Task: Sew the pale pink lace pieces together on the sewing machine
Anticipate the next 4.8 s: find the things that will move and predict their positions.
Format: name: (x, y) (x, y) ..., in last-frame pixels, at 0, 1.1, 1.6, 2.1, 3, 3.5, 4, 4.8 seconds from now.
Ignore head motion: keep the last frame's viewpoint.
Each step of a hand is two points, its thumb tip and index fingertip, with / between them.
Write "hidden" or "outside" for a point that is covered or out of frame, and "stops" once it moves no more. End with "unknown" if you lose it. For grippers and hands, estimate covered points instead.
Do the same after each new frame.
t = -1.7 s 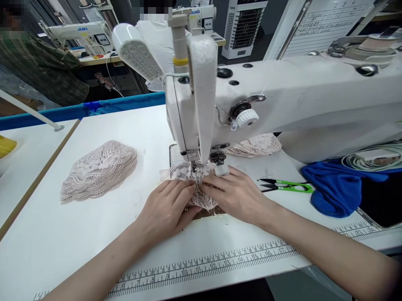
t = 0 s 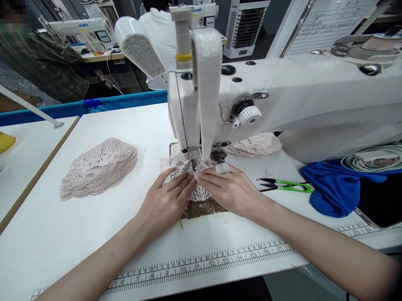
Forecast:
pale pink lace piece: (195, 178) (187, 165) (187, 163) (180, 154) (186, 232) (195, 240) (200, 239) (201, 243)
left hand: (189, 191)/(198, 181) (192, 194)/(198, 185) (190, 190)/(196, 182) (190, 183)/(194, 172) (202, 226)/(203, 221) (183, 186)/(179, 189) (186, 193)/(184, 198) (185, 196)/(187, 200)
right hand: (209, 183)/(199, 181) (213, 182)/(200, 181) (212, 179)/(199, 178) (211, 176)/(198, 172) (202, 202)/(192, 207) (211, 199)/(205, 206) (202, 191)/(197, 188) (203, 197)/(195, 194)

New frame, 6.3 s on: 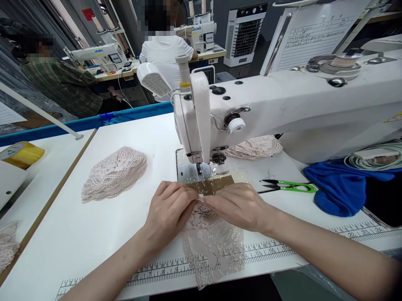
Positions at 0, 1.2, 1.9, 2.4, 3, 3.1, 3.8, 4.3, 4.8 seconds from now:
pale pink lace piece: (211, 238) (231, 229) (229, 218) (224, 218) (222, 216) (223, 216) (221, 208) (222, 187) (212, 175)
left hand: (194, 198)/(199, 198) (202, 203)/(210, 195) (200, 195)/(207, 185) (198, 197)/(208, 184) (198, 192)/(207, 181) (199, 192)/(207, 181) (199, 189)/(203, 179) (196, 194)/(205, 183) (198, 178)/(202, 184)
right hand: (211, 196)/(212, 203) (209, 178)/(208, 180) (215, 174)/(214, 168) (208, 187)/(203, 177) (210, 184)/(204, 176) (210, 184)/(204, 176) (211, 180)/(205, 175) (216, 188)/(210, 187) (214, 178)/(208, 179)

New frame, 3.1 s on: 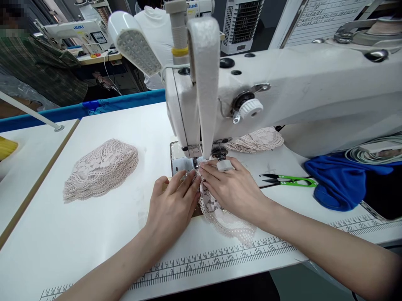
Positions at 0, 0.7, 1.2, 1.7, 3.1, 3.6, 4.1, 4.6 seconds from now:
pale pink lace piece: (221, 214) (220, 206) (221, 184) (210, 170) (206, 168) (208, 164) (207, 161) (204, 161)
left hand: (195, 189)/(204, 177) (195, 186)/(200, 175) (193, 191)/(202, 179) (195, 174)/(199, 180) (192, 188)/(202, 179) (193, 185)/(201, 175) (197, 190)/(199, 182) (194, 185)/(200, 177)
right hand: (208, 180)/(201, 172) (208, 175)/(202, 170) (214, 184)/(207, 183) (212, 174)/(206, 175) (214, 183)/(207, 186) (210, 178)/(203, 176) (207, 184)/(201, 176) (205, 179)/(200, 172)

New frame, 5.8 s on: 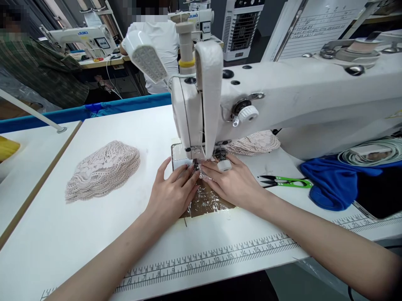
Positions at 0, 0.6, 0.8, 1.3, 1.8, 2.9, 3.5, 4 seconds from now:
pale pink lace piece: (200, 156) (213, 178) (207, 198) (197, 187) (174, 166) (171, 168) stops
left hand: (196, 182)/(201, 173) (203, 191)/(205, 181) (194, 186)/(189, 187) (182, 178)/(186, 164) (198, 191)/(201, 177) (203, 196)/(202, 178) (196, 192)/(197, 185) (197, 171)/(196, 170)
right hand: (206, 176)/(203, 171) (212, 169)/(209, 166) (218, 167)/(214, 169) (211, 177)/(211, 177) (208, 183)/(202, 178) (210, 179)/(205, 174) (206, 180)/(202, 185) (202, 169)/(202, 169)

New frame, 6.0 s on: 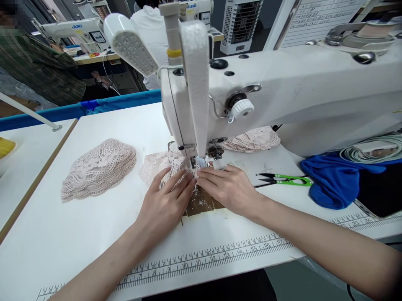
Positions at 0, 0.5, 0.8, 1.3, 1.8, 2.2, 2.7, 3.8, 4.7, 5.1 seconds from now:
pale pink lace piece: (166, 168) (166, 165) (166, 165) (165, 161) (163, 157) (165, 177) (150, 194) (94, 164) stops
left hand: (187, 190)/(200, 181) (188, 189)/(198, 179) (190, 190)/(197, 181) (188, 185)/(197, 174) (183, 178)/(188, 165) (154, 165)/(151, 153) (121, 194)/(130, 195) (80, 149)/(84, 152) unknown
right hand: (208, 177)/(200, 181) (205, 179)/(199, 179) (210, 179)/(198, 177) (209, 173)/(197, 171) (212, 172)/(200, 169) (201, 181)/(193, 179) (163, 189)/(165, 167) (107, 161)/(106, 141) (249, 156)/(238, 153) (251, 150)/(246, 153)

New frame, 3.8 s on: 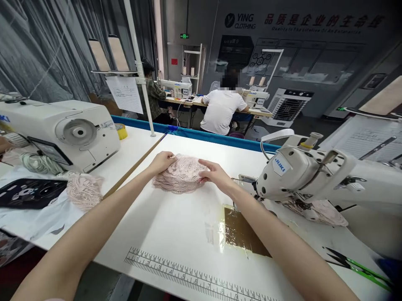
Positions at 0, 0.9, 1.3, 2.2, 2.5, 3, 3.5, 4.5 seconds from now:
pale pink lace piece: (320, 211) (320, 211) (322, 207) (273, 278) (262, 262) (268, 262) (268, 265) (274, 262)
right hand: (200, 172)/(198, 158) (325, 223)/(312, 215) (327, 218)/(321, 219) (301, 261)/(277, 229) (278, 238)/(274, 234) (284, 235)/(282, 232) (283, 238)/(279, 233) (297, 253)/(300, 267)

